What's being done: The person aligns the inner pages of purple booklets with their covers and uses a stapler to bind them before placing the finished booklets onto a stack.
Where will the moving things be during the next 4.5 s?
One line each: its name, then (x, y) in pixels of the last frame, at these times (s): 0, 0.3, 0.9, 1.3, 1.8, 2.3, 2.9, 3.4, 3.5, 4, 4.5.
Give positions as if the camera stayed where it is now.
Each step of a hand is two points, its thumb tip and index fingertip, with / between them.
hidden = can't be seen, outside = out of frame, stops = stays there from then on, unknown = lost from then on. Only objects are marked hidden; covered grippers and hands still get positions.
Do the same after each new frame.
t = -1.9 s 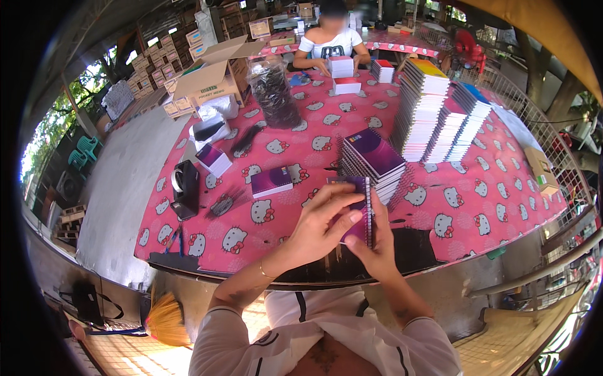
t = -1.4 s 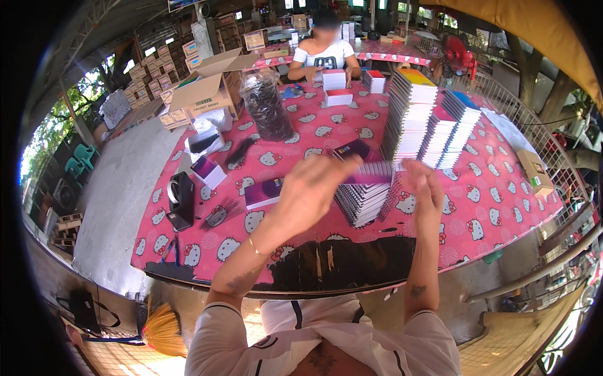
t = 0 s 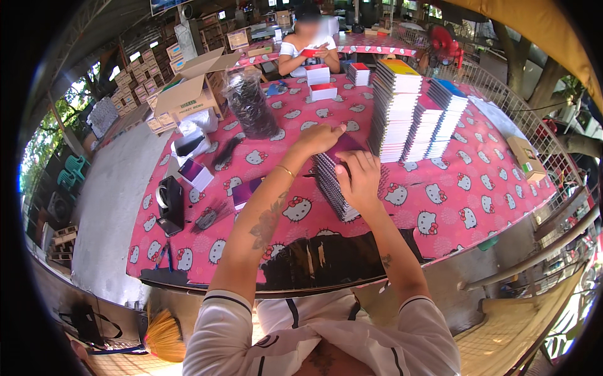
purple spiral booklet: hidden hidden hidden hidden (260, 191) (260, 188) (225, 212) (239, 236) (249, 244) (278, 235) (277, 235)
purple cover sheet: (246, 191) (246, 191) (246, 191) (246, 187) (247, 185) (253, 210) (273, 205) (258, 195) (253, 197) stops
black spiral coil: hidden hidden hidden hidden hidden hidden hidden hidden hidden (211, 214) (232, 237)
left hand: (346, 125)/(327, 137) (349, 128)/(330, 140) (252, 203)/(249, 196) (251, 197)/(252, 192) (250, 193)/(250, 190) (245, 193)/(246, 186) (215, 224)/(210, 214) (233, 244)/(228, 234) (244, 249)/(239, 239) (217, 219)/(215, 214) (236, 239)/(233, 231)
right hand: (337, 165)/(340, 155) (341, 168)/(344, 160) (282, 208)/(279, 193) (276, 203)/(276, 187) (275, 201)/(273, 187) (262, 195)/(268, 168) (287, 207)/(281, 193) (277, 197)/(281, 186) (268, 223)/(265, 209) (284, 231)/(281, 222) (283, 235)/(279, 228)

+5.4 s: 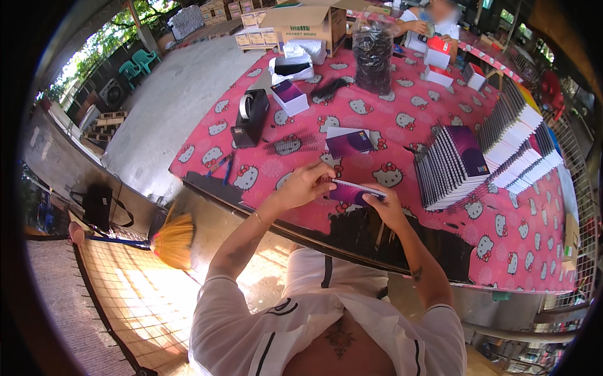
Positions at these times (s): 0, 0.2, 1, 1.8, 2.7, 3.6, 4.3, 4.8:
purple spiral booklet: (355, 194) (357, 192) (357, 203) (359, 197) (350, 212) (351, 213) (360, 214) (475, 142)
black spiral coil: (320, 177) (330, 174) (348, 191) (349, 180) (348, 205) (355, 210) hidden hidden
left hand: (334, 187)/(333, 177) (342, 181)/(336, 158) (344, 198)/(344, 188) (357, 227)/(349, 189) (359, 229)/(355, 195) (360, 214)/(363, 207) (355, 214)/(363, 205) (480, 122)/(484, 106)
right hand: (364, 195)/(360, 186) (365, 193)/(361, 185) (365, 204)/(361, 193) (364, 200)/(361, 189) (355, 215)/(353, 206) (353, 221)/(354, 211) (374, 213)/(378, 209) (490, 158)/(492, 138)

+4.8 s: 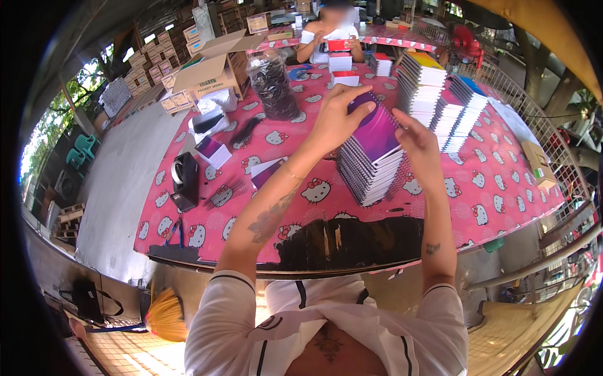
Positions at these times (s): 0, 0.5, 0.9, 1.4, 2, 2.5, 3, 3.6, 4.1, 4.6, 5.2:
purple spiral booklet: hidden hidden hidden hidden (275, 165) (293, 209) (297, 209) (298, 211) (298, 217) (302, 225) (302, 228)
black spiral coil: hidden hidden hidden hidden hidden hidden (224, 191) (254, 209) (261, 214) (269, 217) (270, 223)
left hand: (372, 107)/(371, 91) (303, 131)/(302, 127) (277, 182)/(275, 172) (273, 175)/(273, 171) (270, 170)/(270, 166) (289, 218)/(283, 199) (235, 191)/(231, 188) (268, 213)/(264, 204) (276, 217)/(274, 206) (280, 223)/(277, 215) (282, 228)/(282, 222)
right hand: (396, 135)/(393, 116) (396, 161)/(393, 146) (301, 203)/(298, 194) (294, 184)/(296, 167) (288, 169)/(285, 153) (299, 208)/(301, 201) (303, 211)/(299, 204) (305, 210)/(301, 203) (307, 214)/(302, 208) (309, 221)/(304, 213) (313, 225)/(306, 217)

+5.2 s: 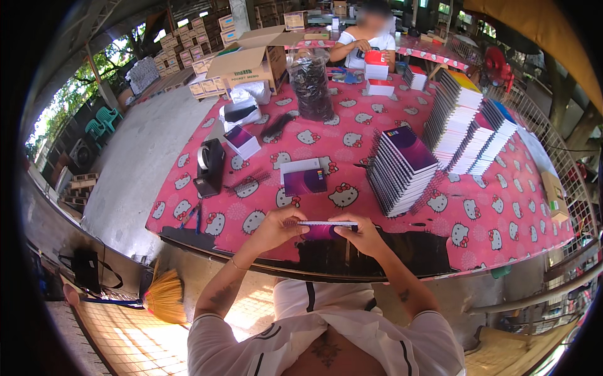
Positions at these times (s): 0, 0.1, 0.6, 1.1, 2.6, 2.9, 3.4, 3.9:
purple spiral booklet: (326, 230) (325, 230) (325, 229) (322, 232) (307, 235) (311, 235) (320, 239) (317, 236)
black spiral coil: (295, 222) (294, 222) (294, 220) (301, 220) (296, 225) (311, 230) hidden hidden
left hand: (306, 228)/(307, 222) (307, 229)/(306, 224) (304, 228)/(302, 217) (318, 244)/(300, 213) (332, 271)/(323, 239) (327, 251)/(323, 232) (323, 238)/(324, 230) (317, 237)/(319, 226)
right hand: (337, 229)/(331, 220) (336, 230)/(331, 221) (334, 229)/(330, 221) (326, 234)/(324, 223) (320, 242)/(318, 233) (319, 241)/(318, 233) (336, 236)/(335, 232) (329, 233)/(331, 227)

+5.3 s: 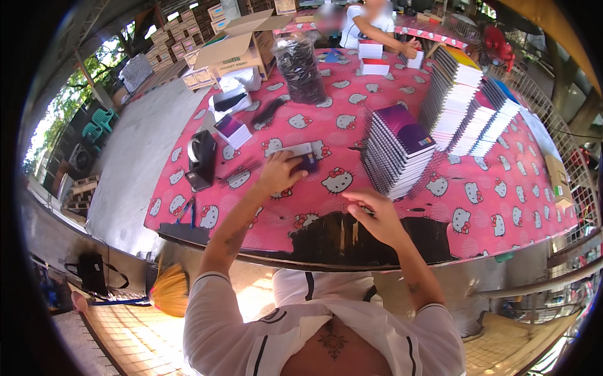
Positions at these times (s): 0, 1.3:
purple cover sheet: (301, 164) (290, 150)
left hand: (304, 174)/(301, 160) (296, 164)/(295, 155)
right hand: (353, 210)/(348, 197) (311, 173)/(314, 159)

